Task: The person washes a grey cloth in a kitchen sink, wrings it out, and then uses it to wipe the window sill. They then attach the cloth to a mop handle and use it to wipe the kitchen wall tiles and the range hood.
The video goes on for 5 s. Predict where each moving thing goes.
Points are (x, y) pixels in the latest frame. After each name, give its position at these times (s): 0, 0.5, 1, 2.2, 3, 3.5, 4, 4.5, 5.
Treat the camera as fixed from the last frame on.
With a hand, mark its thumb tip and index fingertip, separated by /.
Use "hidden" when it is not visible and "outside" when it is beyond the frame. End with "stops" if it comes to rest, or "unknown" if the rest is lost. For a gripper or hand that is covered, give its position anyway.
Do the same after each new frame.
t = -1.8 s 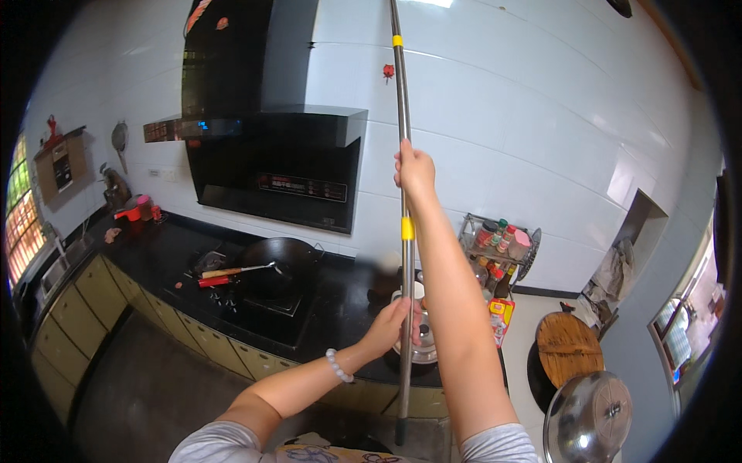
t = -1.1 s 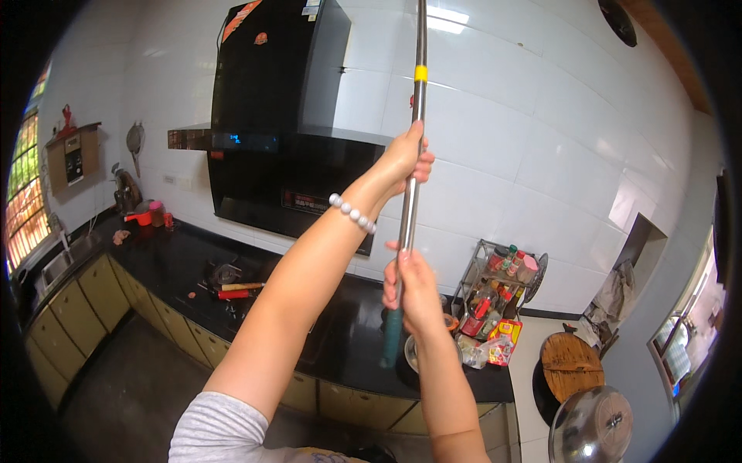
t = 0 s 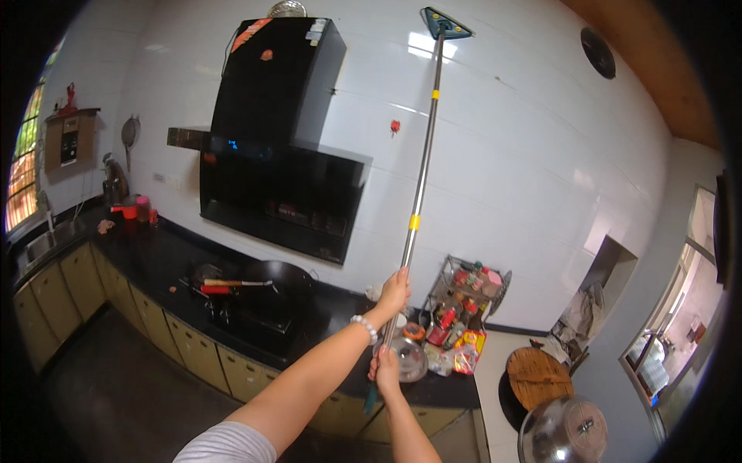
long-handled mop with triangular green head: (416, 214) (443, 271) (484, 109) (439, 136) (456, 92) (375, 79) (455, 158) (542, 153) (433, 153)
left hand: (403, 268)/(407, 285) (431, 328)/(437, 344) (444, 235)/(456, 252) (383, 377)/(392, 397) (363, 264)/(366, 288) (356, 194)/(364, 212) (456, 181)/(458, 201) (500, 231)/(494, 247) (348, 294)/(350, 307)
right hand: (385, 346)/(377, 357) (417, 411)/(409, 421) (464, 187)/(447, 203) (399, 239)/(426, 204) (410, 149)/(438, 131) (369, 110)/(383, 94) (462, 103)/(465, 89) (525, 168)/(535, 159) (390, 213)/(411, 199)

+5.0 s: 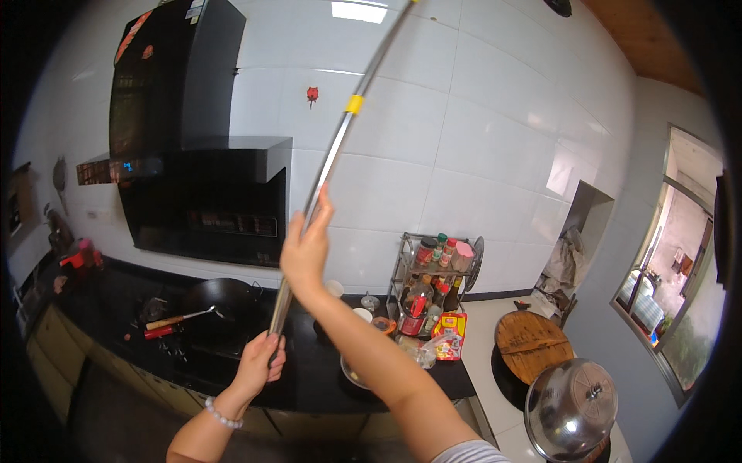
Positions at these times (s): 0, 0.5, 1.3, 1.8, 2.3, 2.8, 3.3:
long-handled mop with triangular green head: (351, 112) (314, 87) (504, 157) (299, 128) (313, 182) (504, 223) (470, 231)
left hand: (277, 334)/(283, 348) (247, 319)/(255, 327) (423, 266)/(410, 279) (263, 335)/(270, 350) (314, 380)/(318, 388) (456, 384)/(447, 388) (356, 408)/(342, 417)
right hand: (302, 214)/(329, 187) (305, 105)/(340, 73) (484, 153)/(505, 146) (293, 144)/(320, 110) (307, 203)/(327, 161) (488, 232)/(504, 210) (440, 227)/(476, 209)

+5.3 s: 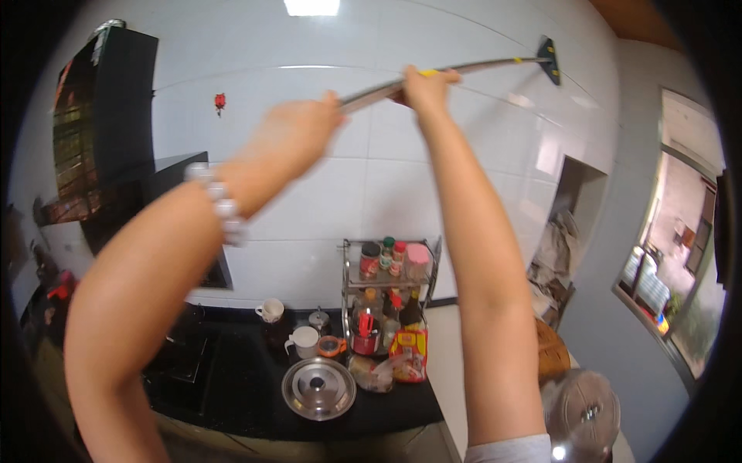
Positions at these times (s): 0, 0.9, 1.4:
long-handled mop with triangular green head: (431, 73) (290, 57) (500, 98)
left hand: (343, 117)/(322, 116) (162, 140)/(154, 135) (453, 126)/(440, 122)
right hand: (408, 70)/(446, 71) (269, 62)/(332, 55) (484, 94)/(508, 97)

